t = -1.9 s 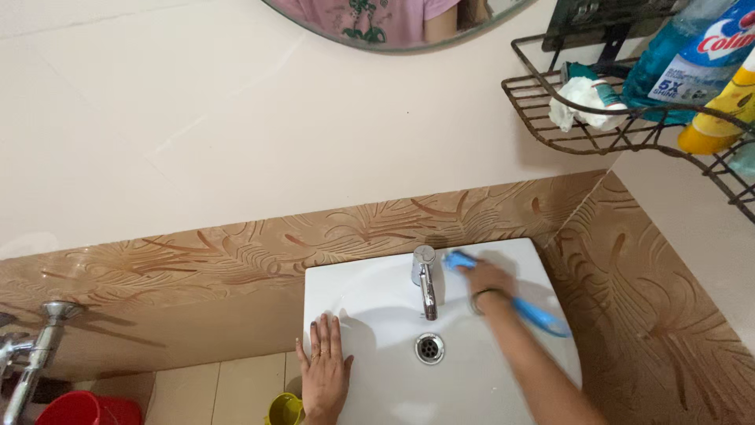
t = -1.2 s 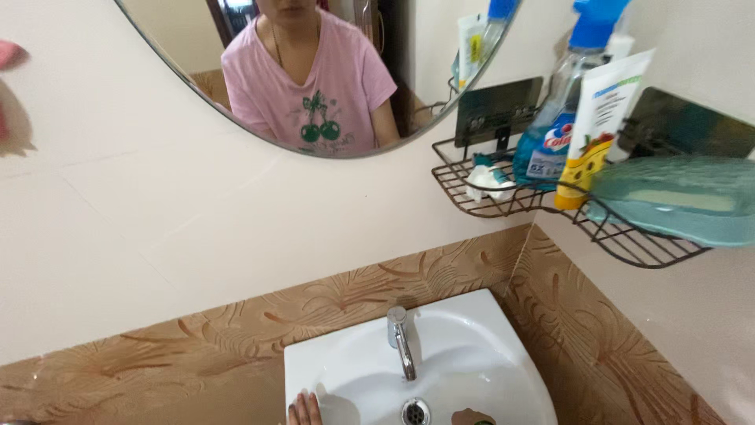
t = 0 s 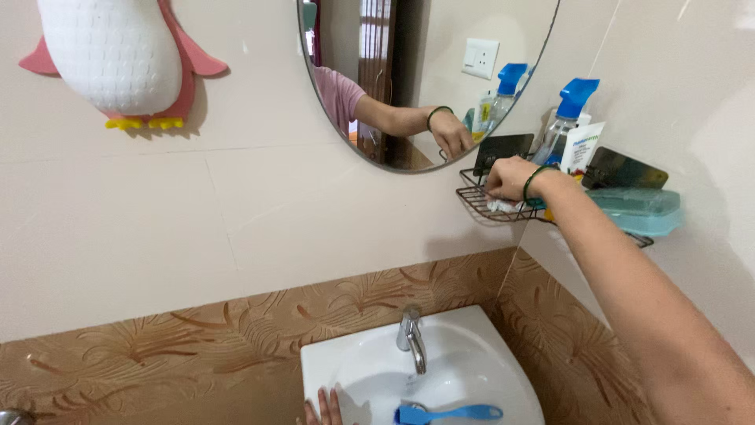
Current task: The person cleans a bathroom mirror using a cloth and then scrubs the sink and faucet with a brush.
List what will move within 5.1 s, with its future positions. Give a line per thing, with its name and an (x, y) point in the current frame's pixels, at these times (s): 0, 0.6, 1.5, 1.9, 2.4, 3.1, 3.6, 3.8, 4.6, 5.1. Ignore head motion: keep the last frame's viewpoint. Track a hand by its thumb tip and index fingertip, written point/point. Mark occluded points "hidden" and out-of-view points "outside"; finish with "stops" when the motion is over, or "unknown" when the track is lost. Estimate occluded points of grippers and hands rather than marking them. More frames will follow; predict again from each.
small crumpled white cloth: (503, 203) (486, 169) (423, 174) (403, 180) (454, 171) (480, 134) (467, 89) (433, 26) (339, 41) (361, 131)
left hand: (356, 414)/(336, 383) (331, 315)/(347, 273) (343, 181)/(365, 150) (340, 178)/(362, 146) (339, 178)/(361, 146) (339, 184)/(356, 146) (334, 189)/(351, 153) (336, 190)/(353, 155) (332, 196)/(352, 173) (329, 199)/(345, 177)
right hand: (497, 197)/(495, 198) (494, 171)/(492, 164) (415, 177)/(416, 164) (394, 188)/(396, 174) (445, 170)/(448, 159) (469, 134)/(472, 117) (459, 93)/(462, 76) (424, 40)/(419, 15) (329, 57)/(306, 27) (361, 145)/(344, 117)

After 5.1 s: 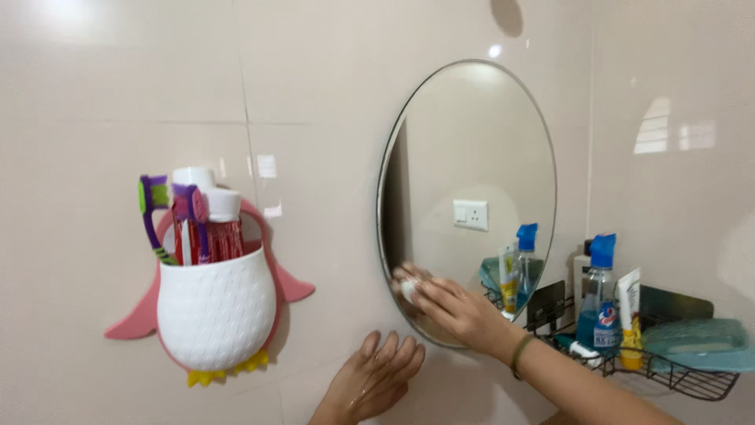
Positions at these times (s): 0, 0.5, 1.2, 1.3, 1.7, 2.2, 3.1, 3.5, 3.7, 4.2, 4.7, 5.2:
small crumpled white cloth: (409, 288) (406, 116) (532, 118) (532, 138) (414, 133) (497, 127) (474, 185) (519, 203) (420, 236) (519, 221) (503, 297) (444, 233)
left hand: (402, 373)/(419, 347) (397, 352)/(418, 334) (407, 356)/(416, 334) (403, 351)/(414, 332) (405, 354)/(415, 337) (406, 359)/(415, 338) (404, 362)/(413, 333) (401, 361)/(413, 329) stops
right hand: (430, 312)/(413, 290) (428, 128)/(410, 107) (534, 130)/(533, 122) (529, 147)/(533, 141) (429, 148)/(420, 139) (510, 141)/(500, 127) (490, 203)/(479, 183) (519, 213)/(520, 204) (429, 257)/(424, 235) (528, 235)/(525, 222) (508, 311)/(506, 301) (453, 252)/(448, 235)

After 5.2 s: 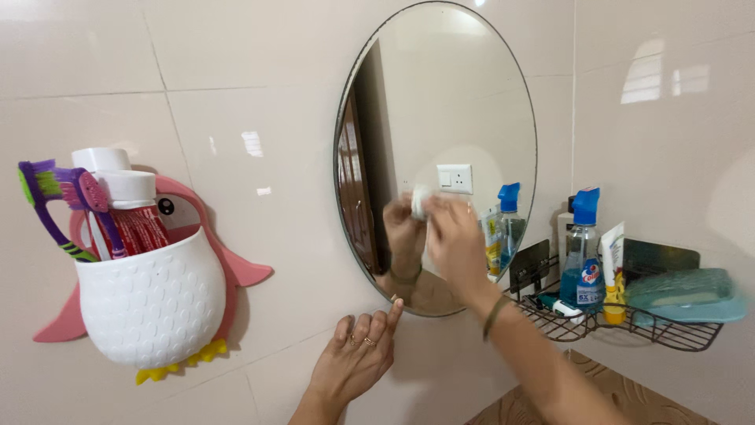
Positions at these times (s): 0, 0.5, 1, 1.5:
small crumpled white cloth: (421, 202) (394, 240) (363, 142) (411, 302)
left hand: (386, 337)/(395, 301) (383, 337)/(392, 302) (382, 335)/(392, 300) (388, 342)/(385, 331)
right hand: (432, 222)/(426, 204) (410, 266)/(396, 249) (385, 161)/(367, 144) (420, 327)/(411, 309)

